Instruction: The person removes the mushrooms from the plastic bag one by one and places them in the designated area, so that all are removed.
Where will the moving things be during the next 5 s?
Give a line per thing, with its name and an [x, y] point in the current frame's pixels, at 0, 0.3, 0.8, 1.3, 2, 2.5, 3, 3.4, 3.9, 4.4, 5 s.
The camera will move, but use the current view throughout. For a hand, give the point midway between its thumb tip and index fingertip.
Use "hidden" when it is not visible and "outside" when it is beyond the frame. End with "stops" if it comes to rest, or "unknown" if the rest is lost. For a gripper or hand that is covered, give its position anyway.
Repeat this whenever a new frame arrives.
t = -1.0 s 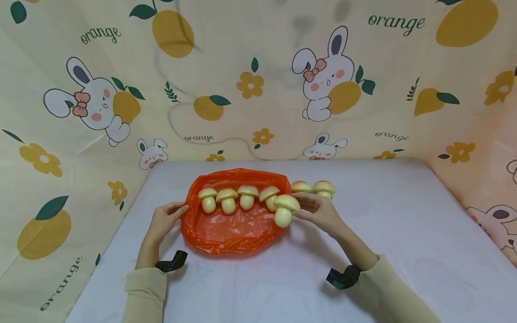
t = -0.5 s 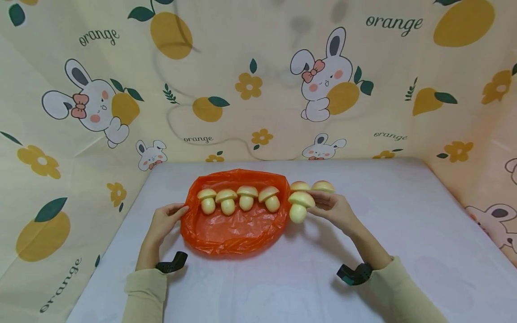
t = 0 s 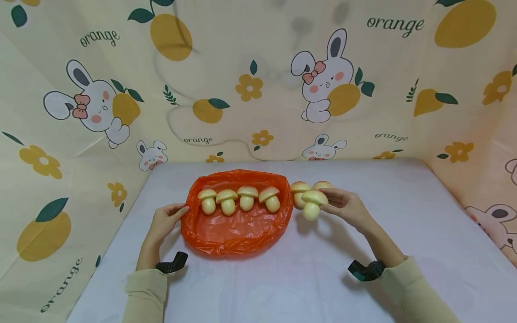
pale yellow toy mushroom: [313, 203] [319, 201] [331, 198] [340, 197] [347, 193] stops
right hand: [324, 198] [331, 197] [343, 193] [351, 192] [359, 189] [359, 188] [356, 187] [354, 187] [351, 187] [350, 187] [355, 184]

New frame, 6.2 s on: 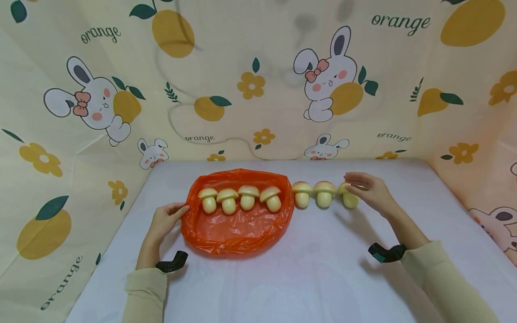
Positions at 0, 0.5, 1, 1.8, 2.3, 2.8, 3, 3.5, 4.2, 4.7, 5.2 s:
pale yellow toy mushroom: [271, 198] [271, 198] [271, 198] [271, 198] [271, 198] [271, 198] [271, 198] [270, 199] [268, 203] [258, 214] [255, 217]
right hand: [350, 181] [339, 185] [328, 190] [307, 197] [297, 201] [285, 200] [280, 198] [270, 192] [271, 196] [265, 206] [261, 210]

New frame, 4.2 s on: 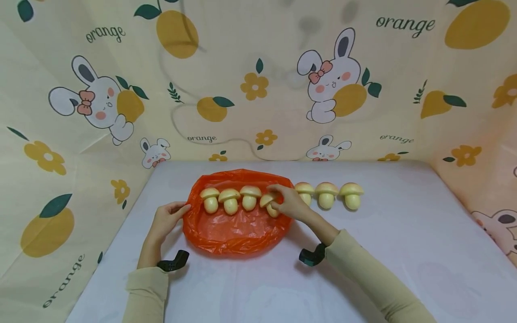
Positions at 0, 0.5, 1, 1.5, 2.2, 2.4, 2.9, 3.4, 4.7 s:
pale yellow toy mushroom: [270, 204] [260, 215] [257, 217] [257, 217] [259, 215] [261, 214] [267, 212] [276, 215] [310, 222]
right hand: [273, 197] [267, 207] [263, 211] [262, 211] [265, 208] [267, 208] [274, 206] [283, 208] [316, 215]

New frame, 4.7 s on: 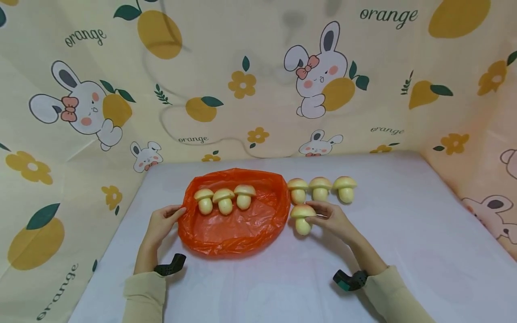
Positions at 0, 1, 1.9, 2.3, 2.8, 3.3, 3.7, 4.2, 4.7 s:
right hand: [310, 211] [309, 212] [308, 211] [308, 211] [314, 200] [300, 195] [283, 195] [267, 193] [255, 192]

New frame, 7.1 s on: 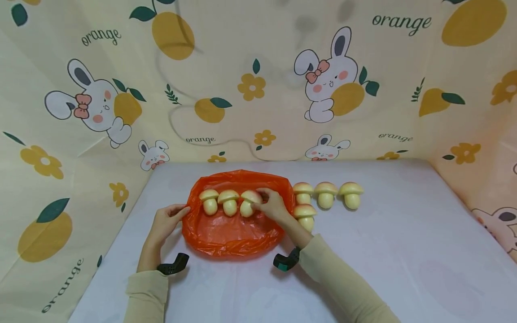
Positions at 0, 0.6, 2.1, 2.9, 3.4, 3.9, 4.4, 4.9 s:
pale yellow toy mushroom: [250, 202] [250, 204] [262, 211] [282, 211] [299, 210] [315, 214] [330, 215] [332, 216]
right hand: [258, 197] [258, 199] [272, 205] [293, 205] [311, 205] [325, 208] [338, 208] [340, 208]

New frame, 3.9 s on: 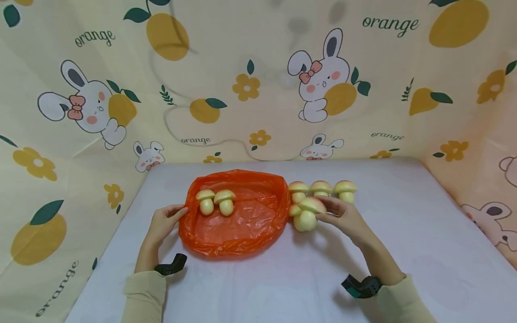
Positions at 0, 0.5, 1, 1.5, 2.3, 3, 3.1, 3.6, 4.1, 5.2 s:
pale yellow toy mushroom: [310, 212] [325, 212] [327, 213] [326, 216] stops
right hand: [320, 206] [332, 206] [334, 206] [333, 208] [332, 211] [332, 208] [332, 208] [334, 208] [336, 201] [301, 197]

